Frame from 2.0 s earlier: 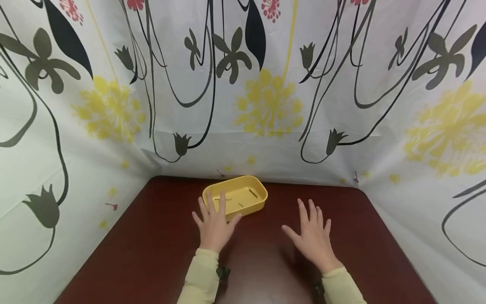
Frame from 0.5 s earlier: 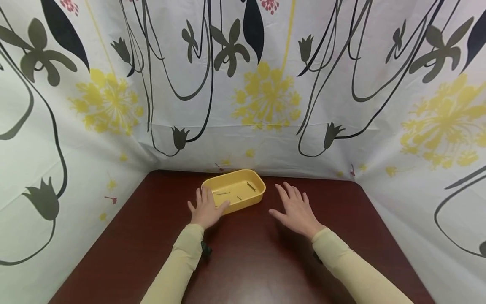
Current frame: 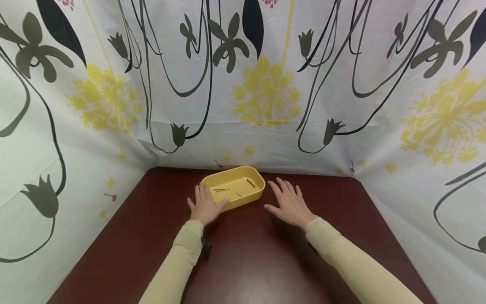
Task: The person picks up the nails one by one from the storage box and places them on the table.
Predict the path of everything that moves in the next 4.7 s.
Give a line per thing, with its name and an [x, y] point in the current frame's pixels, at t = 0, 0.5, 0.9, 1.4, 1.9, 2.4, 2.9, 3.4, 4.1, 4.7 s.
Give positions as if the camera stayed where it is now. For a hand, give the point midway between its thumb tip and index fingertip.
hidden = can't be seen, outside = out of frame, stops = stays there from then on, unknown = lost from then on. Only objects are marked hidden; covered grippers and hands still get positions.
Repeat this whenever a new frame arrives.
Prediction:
yellow plastic storage box: [232, 187] [232, 187] [234, 191] [237, 195] [240, 198] [248, 202] [258, 206] [267, 208] [272, 210] [273, 208]

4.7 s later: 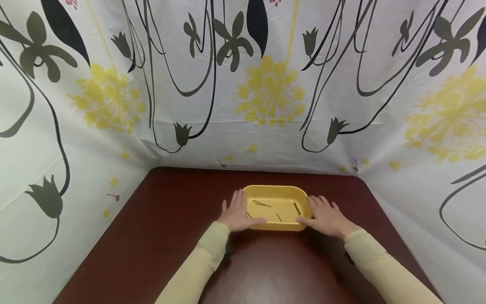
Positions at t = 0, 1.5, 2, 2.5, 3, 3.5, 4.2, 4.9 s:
thin metal nail: hidden hidden hidden hidden hidden [301, 205] [319, 209] [328, 223]
right hand: [307, 207] [286, 221] [288, 216] [288, 206] [292, 199] [306, 197] [328, 201] [335, 216]

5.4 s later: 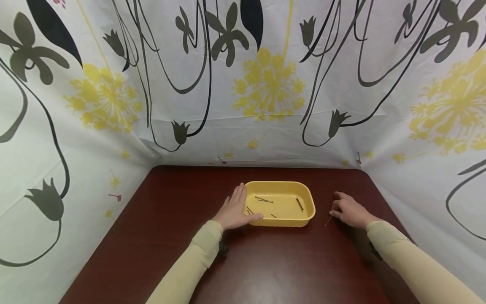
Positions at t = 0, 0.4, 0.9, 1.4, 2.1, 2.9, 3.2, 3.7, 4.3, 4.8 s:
right hand: [336, 213] [337, 215] [335, 208] [321, 196] [293, 203] [286, 216] [284, 216] [283, 215] [285, 211] [290, 208]

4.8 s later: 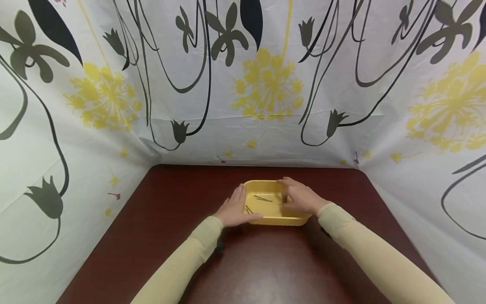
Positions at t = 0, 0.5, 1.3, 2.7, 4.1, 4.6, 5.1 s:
thin metal nail: hidden hidden [307, 192] [318, 210] [324, 216] stops
right hand: [289, 207] [296, 202] [316, 196] [326, 212] [310, 193] [299, 195] [297, 196]

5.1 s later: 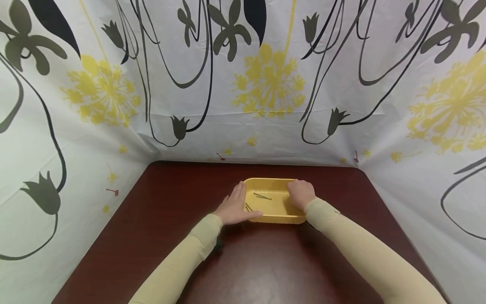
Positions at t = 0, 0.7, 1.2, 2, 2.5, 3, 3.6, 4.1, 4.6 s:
right hand: [298, 195] [295, 196] [293, 198] [288, 199] [288, 198] [295, 196] [307, 193] [319, 194] [326, 198]

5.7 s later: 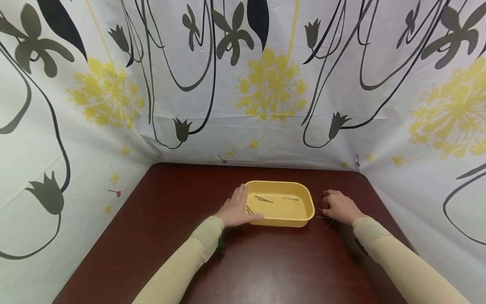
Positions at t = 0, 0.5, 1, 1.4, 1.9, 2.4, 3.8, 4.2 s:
right hand: [327, 211] [327, 202] [317, 189] [300, 188] [291, 195] [294, 200] [294, 202] [298, 200]

